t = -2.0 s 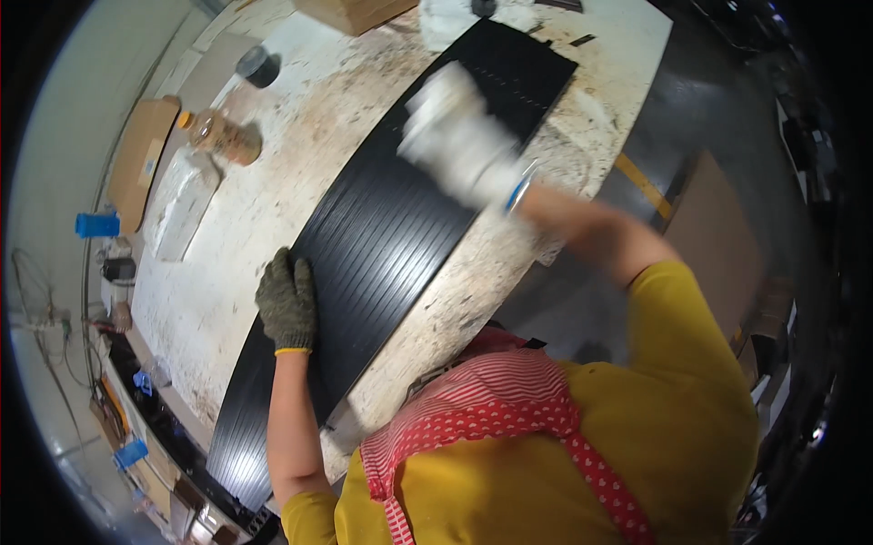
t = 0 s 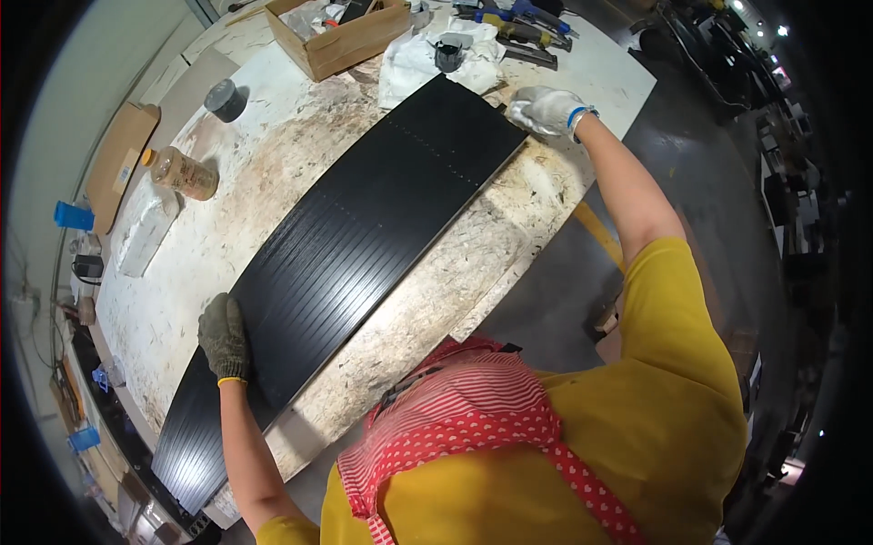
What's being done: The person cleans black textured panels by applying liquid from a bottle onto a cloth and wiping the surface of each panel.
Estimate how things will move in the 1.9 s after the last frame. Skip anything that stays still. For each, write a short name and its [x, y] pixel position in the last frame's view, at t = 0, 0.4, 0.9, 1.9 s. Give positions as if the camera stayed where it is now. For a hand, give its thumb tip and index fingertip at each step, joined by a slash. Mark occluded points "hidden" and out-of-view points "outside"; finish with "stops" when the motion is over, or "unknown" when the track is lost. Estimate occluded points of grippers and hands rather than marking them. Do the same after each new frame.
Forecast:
white wiping cloth: [518, 112] [505, 89] [437, 79] [440, 106]
right hand: [525, 103]/[526, 100] [502, 88]/[496, 83] [419, 130]/[427, 121] [426, 119]/[431, 116]

